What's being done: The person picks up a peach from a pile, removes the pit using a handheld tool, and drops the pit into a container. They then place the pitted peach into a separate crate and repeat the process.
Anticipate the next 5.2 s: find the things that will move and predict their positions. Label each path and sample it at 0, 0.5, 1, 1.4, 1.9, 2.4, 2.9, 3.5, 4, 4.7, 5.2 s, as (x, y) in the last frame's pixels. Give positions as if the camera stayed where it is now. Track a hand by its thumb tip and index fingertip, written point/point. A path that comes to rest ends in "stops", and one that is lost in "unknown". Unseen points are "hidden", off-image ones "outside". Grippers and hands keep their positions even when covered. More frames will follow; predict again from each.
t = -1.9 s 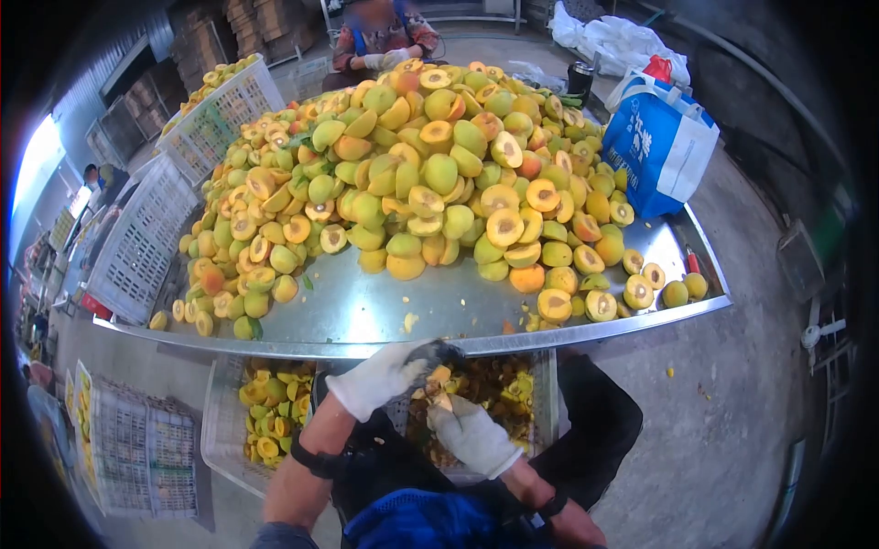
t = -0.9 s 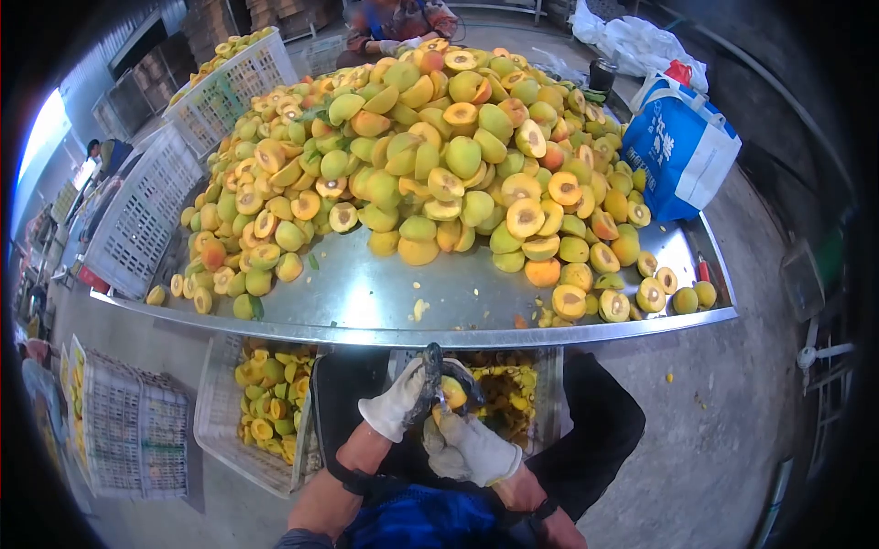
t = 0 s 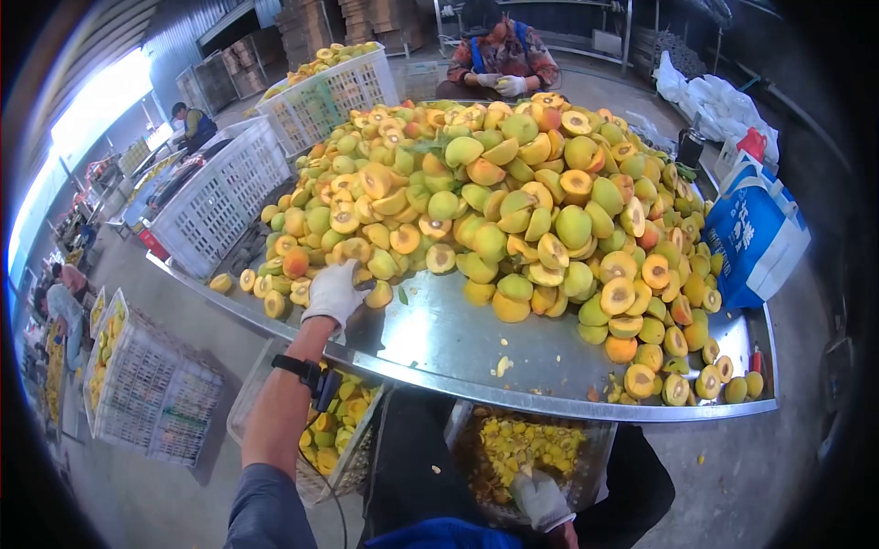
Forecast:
metal pitting tool: (526, 469) (541, 430) (520, 448) (510, 449) (504, 450) hidden hidden (494, 476) (523, 458) (485, 434) (503, 444)
yellow-green peach half: (356, 272) (509, 430) (508, 433) (502, 433) (508, 434) (500, 436) (506, 431) (509, 452) hidden hidden hidden
yellow-green peach half: (350, 310) (350, 310) (350, 310) (350, 310) (350, 310) (350, 310) (350, 310) (350, 310) (348, 309) (471, 414) (498, 422)
left hand: (368, 290)/(353, 262) (512, 466)/(513, 392) (509, 431)/(514, 411) (502, 413)/(511, 412) (510, 426)/(515, 410) (516, 439)/(524, 422) (526, 446)/(531, 429) (495, 419)/(516, 418) (339, 323)/(325, 303) (472, 407)/(478, 392) (491, 420)/(494, 400)
right hand: (523, 477)/(519, 485) (523, 446)/(515, 447) (512, 465)/(518, 457) (498, 469)/(500, 463) (493, 473)/(489, 474) (496, 469)/(484, 484) (506, 470)/(488, 483) (499, 484)/(482, 504) (522, 469)/(510, 481) (480, 456)/(481, 445) (495, 460)/(498, 451)

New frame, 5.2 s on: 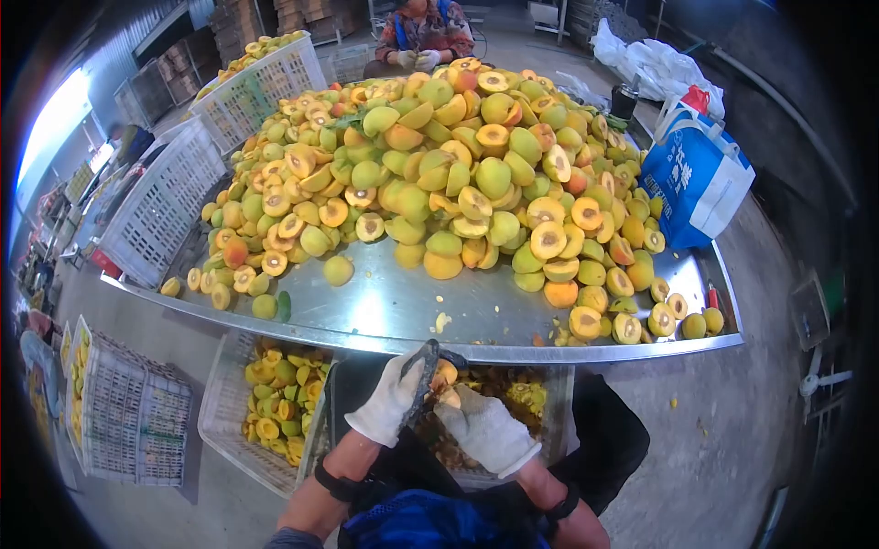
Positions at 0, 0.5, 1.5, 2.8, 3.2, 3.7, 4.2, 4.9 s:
metal pitting tool: (448, 397) (442, 402) (438, 420) (474, 417) (491, 411) (468, 414) stops
yellow-green peach half: (441, 376) (439, 383) (452, 401) hidden hidden hidden hidden hidden
yellow peach half: (338, 270) (338, 270) (338, 270) (392, 339) (455, 394) (465, 395) stops
left hand: (430, 372)/(432, 353) (423, 382)/(445, 361) (444, 389)/(460, 380) (383, 333)/(397, 312) (434, 378)/(452, 374) (451, 387)/(463, 374) (442, 384)/(452, 373) (458, 378)/(472, 374)
right hand: (442, 413)/(444, 404) (437, 422)/(429, 421) (446, 426)/(431, 454) (476, 431)/(464, 444) (481, 430)/(472, 438) (465, 432)/(456, 443) (462, 426)/(457, 432) (464, 427)/(461, 431)

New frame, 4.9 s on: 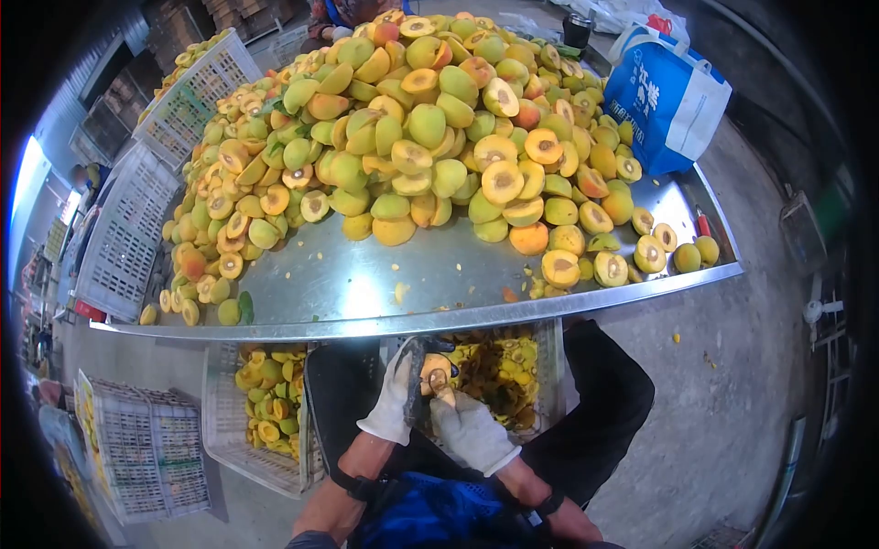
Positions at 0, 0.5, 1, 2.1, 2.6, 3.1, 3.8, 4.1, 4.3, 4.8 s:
metal pitting tool: (442, 390) (445, 396) (446, 393) (437, 412) (416, 428) (448, 429) (478, 436) (474, 420) (436, 425) (401, 374)
yellow peach half: (434, 372) (439, 377) (436, 377) (436, 394) (414, 416) (448, 407) (450, 398) hidden hidden hidden
small yellow-green peach half: (221, 290) (221, 290) (221, 290) (221, 290) (221, 290) (221, 290) (221, 290) (221, 290) (211, 298) (328, 348)
left hand: (422, 353)/(439, 345) (426, 358)/(441, 356) (416, 385)/(440, 349) (441, 394)/(445, 378) (420, 398)/(431, 387) (408, 372)/(438, 375) (395, 362)/(435, 357) (255, 380)/(241, 360) (205, 309)/(192, 304) (295, 379)/(281, 331)
right hand: (438, 405)/(440, 408) (442, 411)/(448, 406) (440, 408)/(438, 411) (432, 424)/(429, 445) (418, 437)/(419, 466) (445, 447)/(446, 465) (477, 463)/(471, 464) (471, 429)/(467, 446) (432, 433)/(431, 441) (397, 398)/(393, 411)

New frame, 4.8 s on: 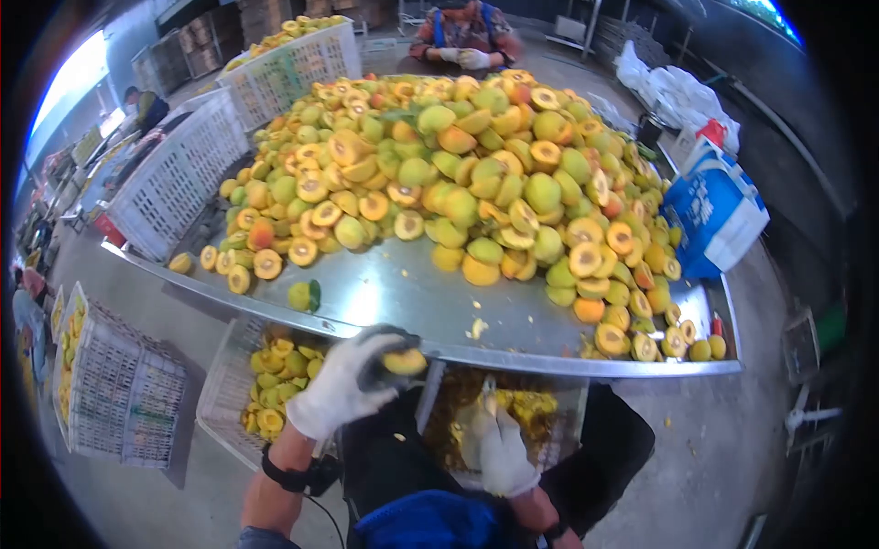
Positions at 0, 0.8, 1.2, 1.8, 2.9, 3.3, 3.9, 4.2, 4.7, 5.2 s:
metal pitting tool: (489, 398) (475, 420) (480, 424) (505, 434) (494, 415) (497, 418) (496, 418) (493, 419) (493, 426) (487, 437)
small yellow-green peach half: (404, 361) (463, 403) (470, 410) (459, 400) hidden hidden hidden hidden hidden hidden
green peach half with leaf: (301, 295) (301, 295) (301, 295) (301, 295) (432, 368) (484, 404) (487, 405) (492, 402) (492, 408) (495, 424)
left hand: (394, 384)/(398, 336) (462, 385)/(474, 381) (485, 395)/(492, 392) (447, 382)/(467, 377) (410, 340)/(444, 327) (472, 384)/(490, 375) (488, 372)/(498, 377) (497, 399)/(504, 380) (492, 395)/(503, 387) (496, 407)/(509, 398)
right hand: (482, 418)/(471, 429) (473, 434)/(469, 432) (474, 440)/(464, 460) (509, 444)/(495, 468) (488, 438)/(488, 435) (494, 434)/(495, 425) (494, 435)/(489, 433) (489, 437)/(474, 447) (488, 438)/(475, 451) (494, 440)/(490, 469)

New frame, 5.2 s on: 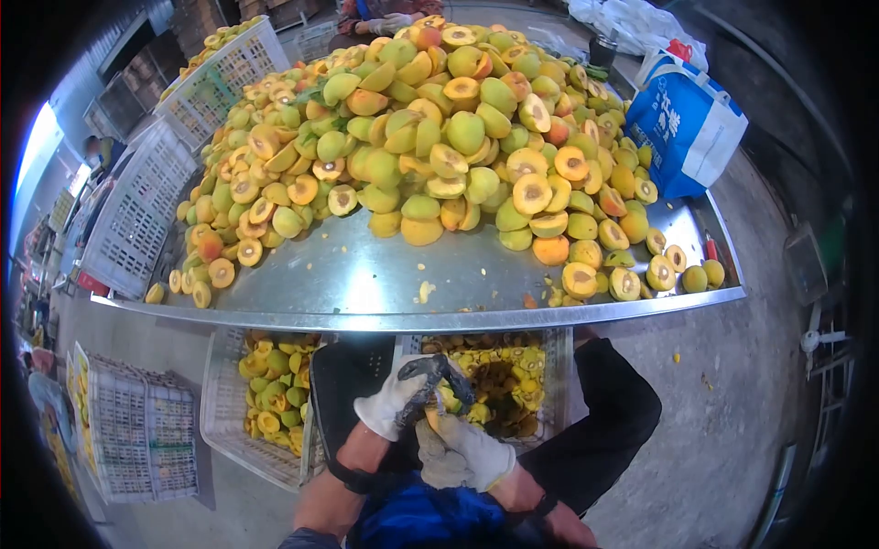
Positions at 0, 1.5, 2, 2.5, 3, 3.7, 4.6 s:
metal pitting tool: (433, 414) (416, 386) (436, 387) (442, 390) (444, 392) (446, 402) (475, 404)
yellow peach half: (221, 272) (347, 341) (422, 374) (438, 370) (442, 370) (457, 376) hidden
left hand: (439, 380)/(457, 366) (325, 326)/(339, 312) (392, 349)/(408, 340) (419, 357)/(433, 345) (418, 354)/(434, 342) (433, 365)/(460, 361) (388, 239)/(370, 208)
right hand: (441, 417)/(442, 450) (411, 409)/(412, 405) (434, 406)/(432, 408) (435, 406)/(431, 417) (435, 408)/(430, 421) (450, 415)/(442, 440) (474, 411)/(479, 415)

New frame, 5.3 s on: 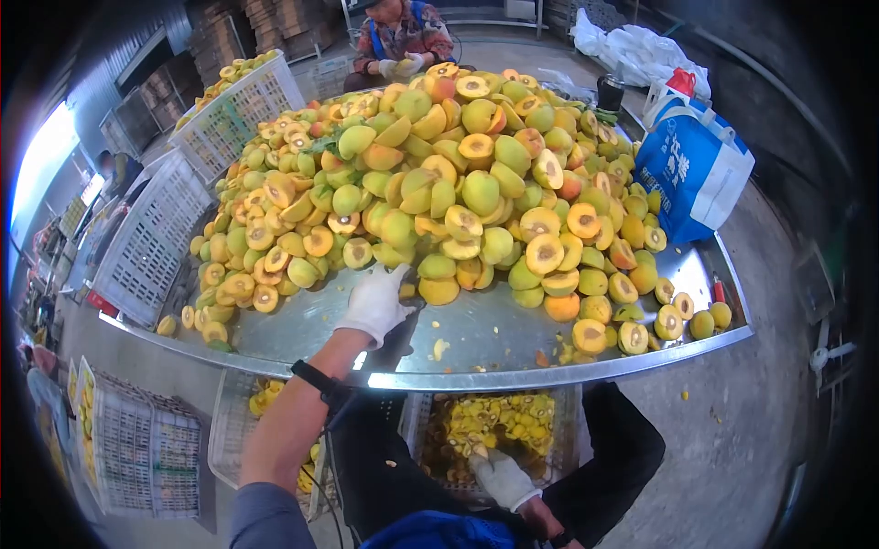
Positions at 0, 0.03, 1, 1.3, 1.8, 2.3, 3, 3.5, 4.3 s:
metal pitting tool: (479, 450) (481, 450) (475, 441) (472, 448) (478, 460) (479, 469) (495, 457) (489, 440) (475, 450)
yellow peach half: (404, 290) (403, 292) (465, 423) (472, 426) (480, 446) (479, 438) hidden hidden hidden
yellow peach half: hidden hidden (444, 357) (444, 357) (444, 357) (444, 357) (450, 350) (454, 401) (472, 438)
left hand: (409, 309)/(403, 270) (408, 310)/(402, 273) (449, 411)/(458, 404) (462, 416)/(467, 403) (479, 441)/(485, 421) (442, 400)/(481, 410) (441, 362)/(439, 327) (443, 394)/(445, 365) (448, 416)/(463, 412)
right hand: (477, 457)/(483, 460) (478, 457)/(484, 459) (473, 455)/(470, 456) (466, 460)/(460, 469) (472, 475)/(463, 492) (484, 486)/(478, 504) (491, 466)/(489, 470) (479, 456)/(477, 448) (469, 466)/(468, 456)

